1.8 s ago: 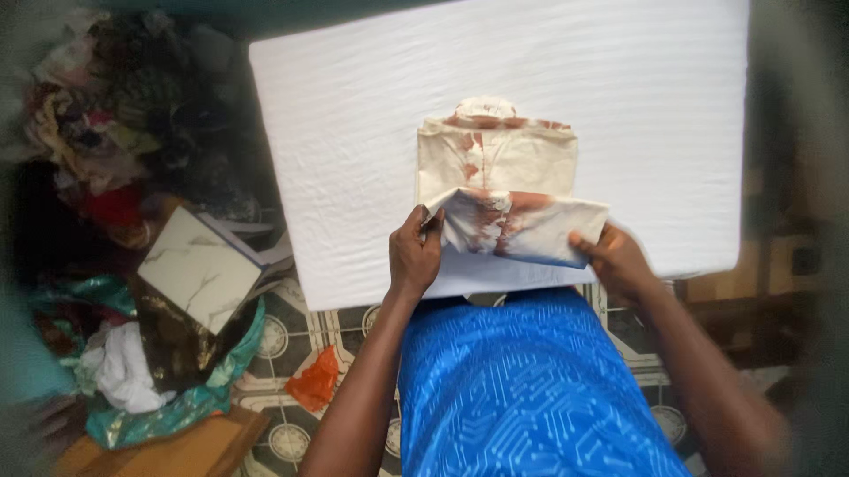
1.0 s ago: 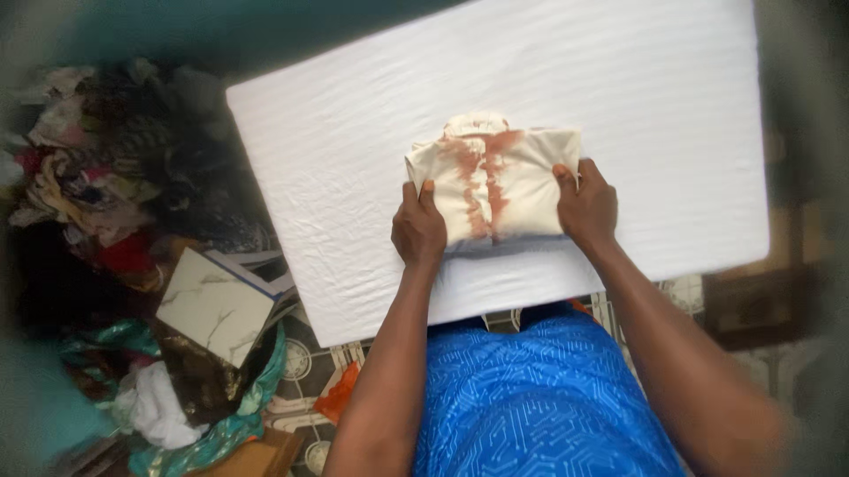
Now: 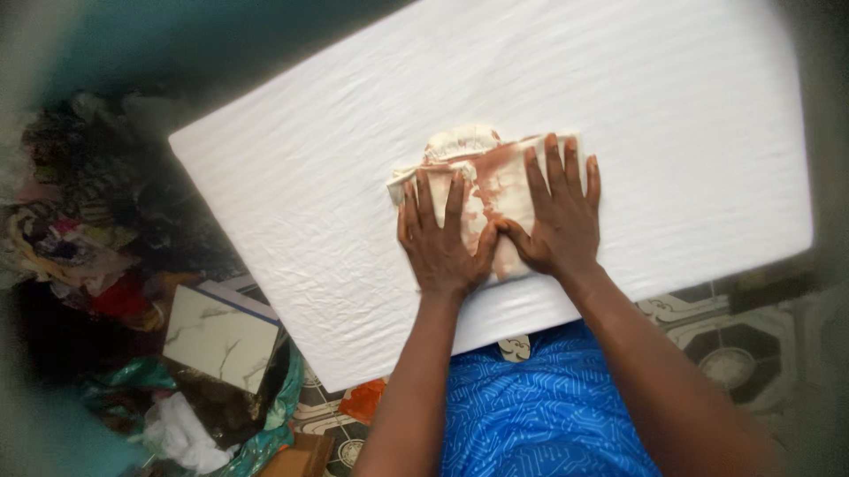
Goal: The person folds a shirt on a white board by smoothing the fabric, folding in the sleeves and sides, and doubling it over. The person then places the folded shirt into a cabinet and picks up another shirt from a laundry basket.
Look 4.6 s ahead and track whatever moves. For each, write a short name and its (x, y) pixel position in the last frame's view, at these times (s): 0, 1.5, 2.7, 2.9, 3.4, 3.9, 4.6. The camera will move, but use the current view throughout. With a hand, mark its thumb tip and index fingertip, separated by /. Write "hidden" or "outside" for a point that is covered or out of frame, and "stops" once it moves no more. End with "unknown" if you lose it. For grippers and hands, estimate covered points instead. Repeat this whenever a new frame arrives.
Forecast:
cream and rust patterned shirt: (492, 208) (496, 208) (504, 205) (504, 205) (513, 220) (793, 216) (541, 218)
left hand: (493, 226)/(452, 176) (501, 233)/(437, 172) (470, 252)/(418, 205) (406, 259)/(372, 241) (425, 273)/(407, 262) (423, 295)/(405, 284) (442, 277)/(433, 276)
right hand: (494, 223)/(530, 151) (500, 255)/(542, 185) (551, 215)/(587, 159) (571, 209)/(619, 194) (569, 235)/(567, 212) (806, 233)/(825, 233) (614, 251)/(609, 244)

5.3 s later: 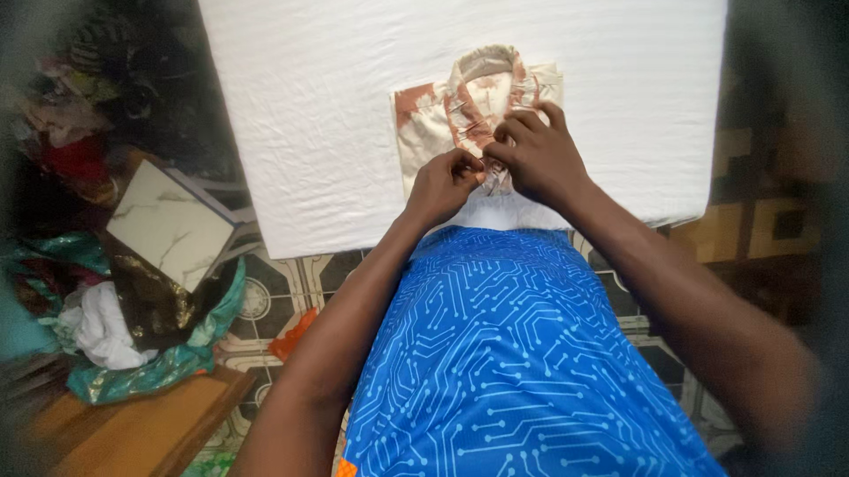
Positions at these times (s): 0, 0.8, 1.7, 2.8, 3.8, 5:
cream and rust patterned shirt: (478, 127) (480, 122) (482, 125) (461, 122) (470, 124) (491, 69)
left hand: (483, 175)/(476, 166) (493, 173)/(487, 171) (487, 184)/(493, 149) (459, 189)/(468, 189) (468, 200)/(473, 207) (378, 72)/(381, 61)
right hand: (502, 151)/(490, 146) (510, 136)/(503, 125) (526, 163)/(548, 154) (530, 170)/(536, 167) (540, 164)/(547, 168) (568, 27)/(556, 14)

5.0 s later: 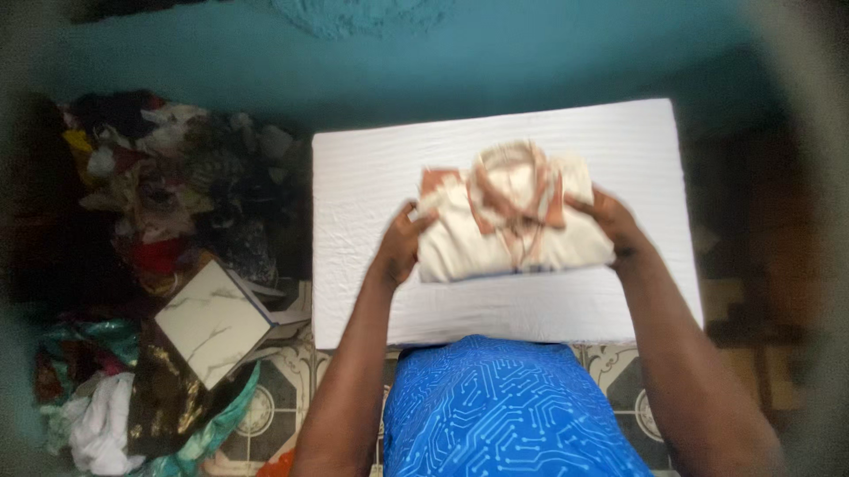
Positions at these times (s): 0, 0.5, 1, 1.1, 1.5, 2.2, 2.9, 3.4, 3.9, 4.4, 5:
cream and rust patterned shirt: (511, 219) (447, 115) (465, 127) (468, 121) (473, 114) (503, 122) (607, 155) (730, 274) outside outside outside
left hand: (434, 213)/(434, 205) (337, 81)/(384, 55) unknown
right hand: (566, 200)/(558, 190) (589, 59)/(499, 19) (589, 48)/(478, 10) (588, 41)/(475, 6) (592, 32)/(477, 4) (634, 39)/(526, 7) (717, 138)/(637, 106) (800, 285)/(726, 227) outside outside outside

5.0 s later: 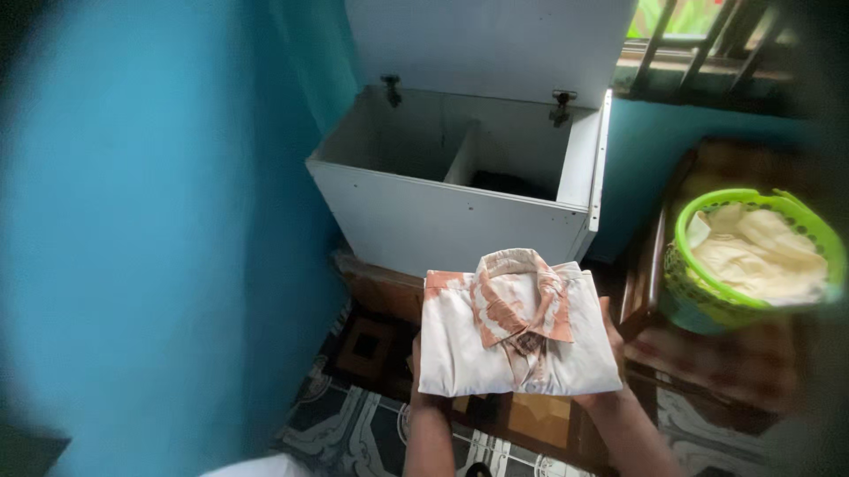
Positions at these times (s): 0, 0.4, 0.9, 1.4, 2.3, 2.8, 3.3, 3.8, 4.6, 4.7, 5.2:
cream and rust patterned shirt: (516, 329) (505, 301) (524, 236) (577, 138) (546, 186) (529, 201) (247, 241) stops
right hand: (599, 294)/(541, 287) (570, 285)/(542, 285) (584, 225)/(571, 226) (636, 151)/(637, 130) (591, 194)/(614, 154) (579, 204)/(579, 174) (584, 172)/(576, 170) (617, 176)/(583, 175) (625, 225)/(591, 216) (626, 234)/(593, 228) (604, 259)/(573, 257)

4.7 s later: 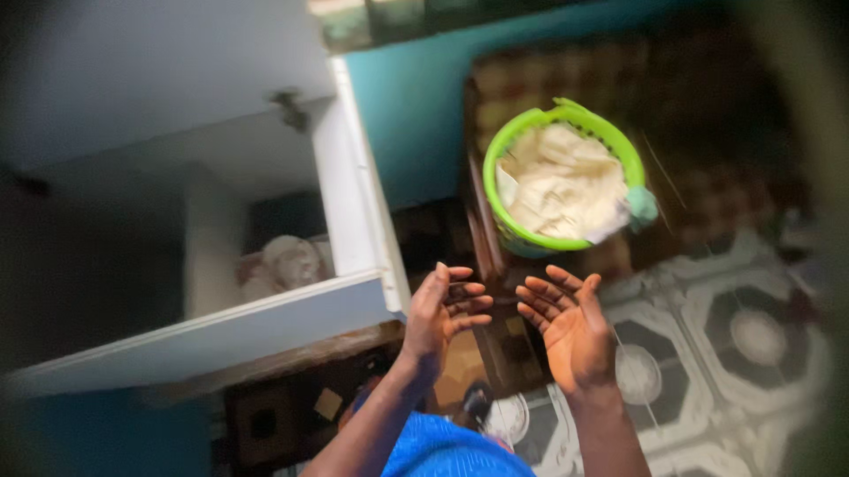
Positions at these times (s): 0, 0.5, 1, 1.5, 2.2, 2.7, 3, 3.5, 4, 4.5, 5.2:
plain cream shirt with dark label: (562, 182) (562, 182) (562, 182) (562, 182) (517, 228) (584, 267) (575, 317) (458, 286) (442, 369) (415, 340) (381, 297)
left hand: (436, 267)/(467, 270) (449, 279)/(471, 284) (449, 294)/(468, 296) (479, 278)/(480, 287) (477, 276)/(466, 261) (509, 269)/(496, 252) (525, 245)/(533, 251) (431, 244)/(437, 197) (473, 303)/(437, 279) (378, 279)/(377, 266) (223, 277)/(192, 222)
right hand: (598, 278)/(550, 269) (583, 296)/(543, 294) (547, 275)/(529, 281) (537, 282)/(545, 249) (518, 299)/(499, 276) (671, 256)/(665, 253) (639, 309)/(616, 309) (568, 264)/(580, 218) (490, 299)/(493, 247) (512, 288)/(505, 260) (448, 315)/(436, 282)

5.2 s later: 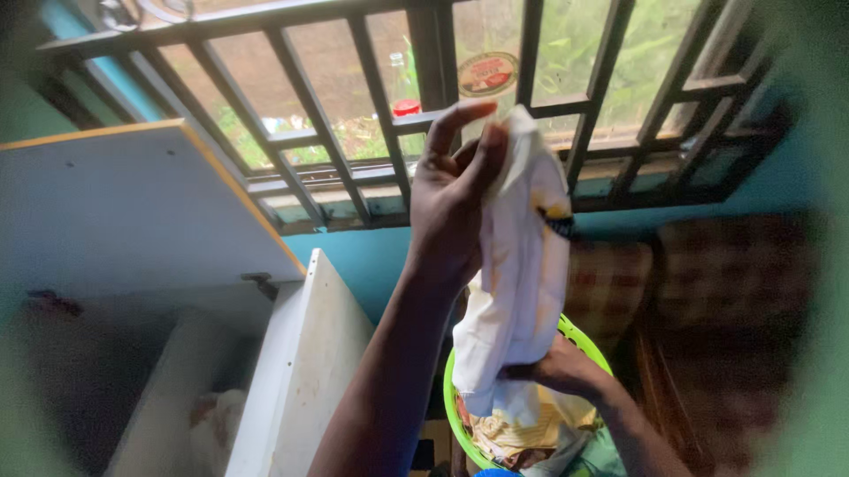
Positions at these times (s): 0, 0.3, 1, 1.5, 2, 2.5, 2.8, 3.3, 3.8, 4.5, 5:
plain cream shirt with dark label: (515, 265) (547, 240) (554, 232) (524, 188) (464, 250) (534, 293) (498, 344) (494, 340) (484, 367) (523, 403) outside
left hand: (503, 144)/(501, 114) (412, 95)/(404, 70) (453, 286)/(418, 210) (464, 241)/(467, 228) (422, 252)/(424, 233) (468, 319)/(457, 293) (452, 296)/(467, 292) (453, 292)/(475, 292) (416, 341)/(455, 334) (464, 388)/(486, 378) outside
right hand: (501, 376)/(495, 346) (556, 369)/(553, 346) (605, 202)/(599, 189) (596, 177)/(540, 164) (561, 261)/(561, 257) (568, 274)/(551, 272) (519, 310)/(503, 301) (520, 296)/(500, 290) (514, 313)/(486, 327) (543, 338)/(516, 358) (398, 442)/(384, 472)

